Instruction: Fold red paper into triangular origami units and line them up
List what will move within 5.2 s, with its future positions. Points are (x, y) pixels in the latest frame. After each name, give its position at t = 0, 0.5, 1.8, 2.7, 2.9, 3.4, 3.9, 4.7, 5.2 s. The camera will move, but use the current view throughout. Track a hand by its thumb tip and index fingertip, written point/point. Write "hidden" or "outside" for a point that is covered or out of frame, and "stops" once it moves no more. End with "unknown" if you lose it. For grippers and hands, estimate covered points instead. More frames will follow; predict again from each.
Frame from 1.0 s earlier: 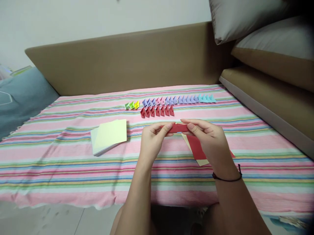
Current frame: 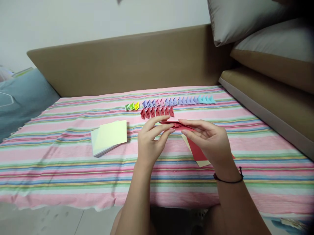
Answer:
red folded origami unit: (177, 125) (178, 126) (176, 128) (174, 129) (176, 129) (179, 131) (177, 135) (175, 127) (174, 133)
left hand: (173, 129)/(176, 127) (175, 131)/(177, 130) (171, 132)/(174, 130) (169, 131)/(175, 128) (171, 132)/(177, 127) (176, 130)/(177, 127) (178, 135)/(175, 133) (176, 129)/(173, 129) (179, 131)/(170, 138)
right hand: (184, 132)/(184, 122) (184, 129)/(181, 121) (175, 131)/(176, 124) (173, 133)/(173, 129) (175, 132)/(175, 130) (178, 133)/(178, 130) (178, 136)/(175, 131) (176, 129)/(175, 131) (175, 134)/(174, 137)

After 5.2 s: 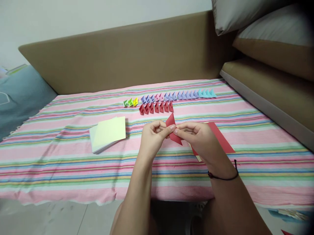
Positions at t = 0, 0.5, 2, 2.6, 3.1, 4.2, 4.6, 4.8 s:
red folded origami unit: (173, 129) (174, 135) (172, 144) (171, 145) (172, 142) (180, 122) (180, 129) (181, 129)
left hand: (178, 126)/(169, 133) (176, 125)/(172, 131) (175, 122)/(162, 143) (175, 128)/(159, 144) (170, 118)/(162, 141) (185, 128)/(179, 127) (181, 132)/(181, 133) (179, 128)/(180, 124)
right hand: (174, 129)/(173, 133) (175, 135)/(174, 139) (173, 146)/(173, 145) (173, 152)/(174, 147) (176, 146)/(175, 145) (183, 120)/(181, 125) (190, 120)/(184, 108) (194, 121)/(185, 118)

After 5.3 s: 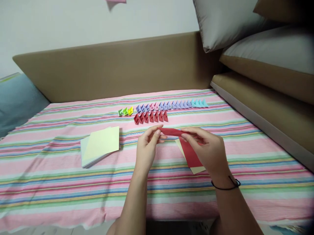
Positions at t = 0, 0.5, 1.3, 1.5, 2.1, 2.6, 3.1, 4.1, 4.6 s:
red folded origami unit: (172, 132) (165, 135) (170, 118) (170, 118) (168, 117) stops
red square paper sheet: (194, 155) (194, 155) (194, 155) (194, 155) (194, 155) (194, 155) (194, 155) (197, 148) (205, 149)
left hand: (162, 130)/(163, 126) (156, 129)/(160, 127) (144, 130)/(148, 128) (144, 130)/(148, 128) (142, 129)/(146, 128) (142, 129)/(146, 128) (142, 128)/(145, 128) (154, 132)/(151, 129) (170, 138)/(165, 138)
right hand: (185, 135)/(181, 132) (186, 141)/(180, 141) (174, 119)/(175, 121) (174, 120)/(176, 122) (171, 120)/(173, 122) (170, 119)/(172, 120) (170, 120)/(172, 120) (206, 135)/(208, 135) (218, 148)/(216, 147)

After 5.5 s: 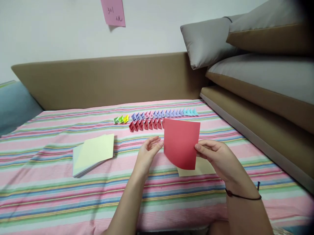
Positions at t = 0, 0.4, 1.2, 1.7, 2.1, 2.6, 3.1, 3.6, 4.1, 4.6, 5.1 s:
red square paper sheet: (181, 143) (173, 157) (177, 142) (162, 148) (154, 149) (161, 151) (162, 153) (171, 154) (172, 159) (179, 160) (206, 172)
left hand: (162, 140)/(160, 137) (166, 146)/(164, 143) (151, 135)/(160, 137) (155, 143)/(157, 143) (153, 137)/(156, 135) (163, 140)/(164, 137) (161, 140)/(166, 136) (172, 144)/(173, 141) (170, 145)/(169, 136) (176, 145)/(177, 137) (188, 153)/(193, 146)
right hand: (195, 144)/(192, 147) (191, 146)/(187, 145) (198, 135)/(198, 135) (177, 145)/(175, 138) (161, 152)/(158, 140) (164, 152)/(162, 146) (163, 154)/(163, 148) (177, 141)/(178, 141) (179, 141)/(182, 135) (187, 139)/(186, 139) (201, 147)/(203, 145)

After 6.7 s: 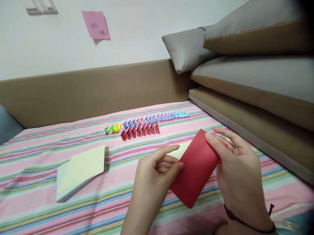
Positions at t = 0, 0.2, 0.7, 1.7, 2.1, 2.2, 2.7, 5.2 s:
red square paper sheet: (195, 168) (192, 162) (186, 152) (185, 154) (185, 153) (186, 151) (189, 146) (182, 158)
left hand: (183, 163)/(180, 148) (180, 159)/(180, 151) (175, 153)/(174, 145) (172, 152)/(173, 144) (171, 151)/(172, 143) (170, 151)/(172, 142) (170, 152)/(175, 147) (201, 178)/(200, 164)
right hand: (208, 135)/(213, 129) (205, 134)/(210, 125) (183, 143)/(185, 132) (180, 146)/(184, 134) (180, 146)/(185, 133) (180, 146)/(186, 132) (179, 149)/(187, 135) unknown

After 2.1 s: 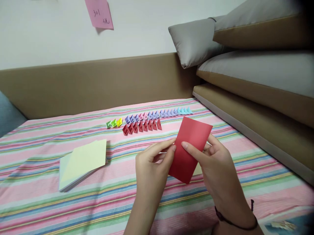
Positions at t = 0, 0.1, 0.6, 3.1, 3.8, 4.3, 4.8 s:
red square paper sheet: (189, 149) (191, 148) (195, 143) (189, 155) (223, 145) (185, 153) (183, 157)
left hand: (175, 147)/(177, 140) (174, 147)/(177, 138) (174, 149)/(181, 144) (209, 176)/(209, 162) (188, 159)/(186, 152) (175, 147)/(174, 147) (174, 150)/(175, 155)

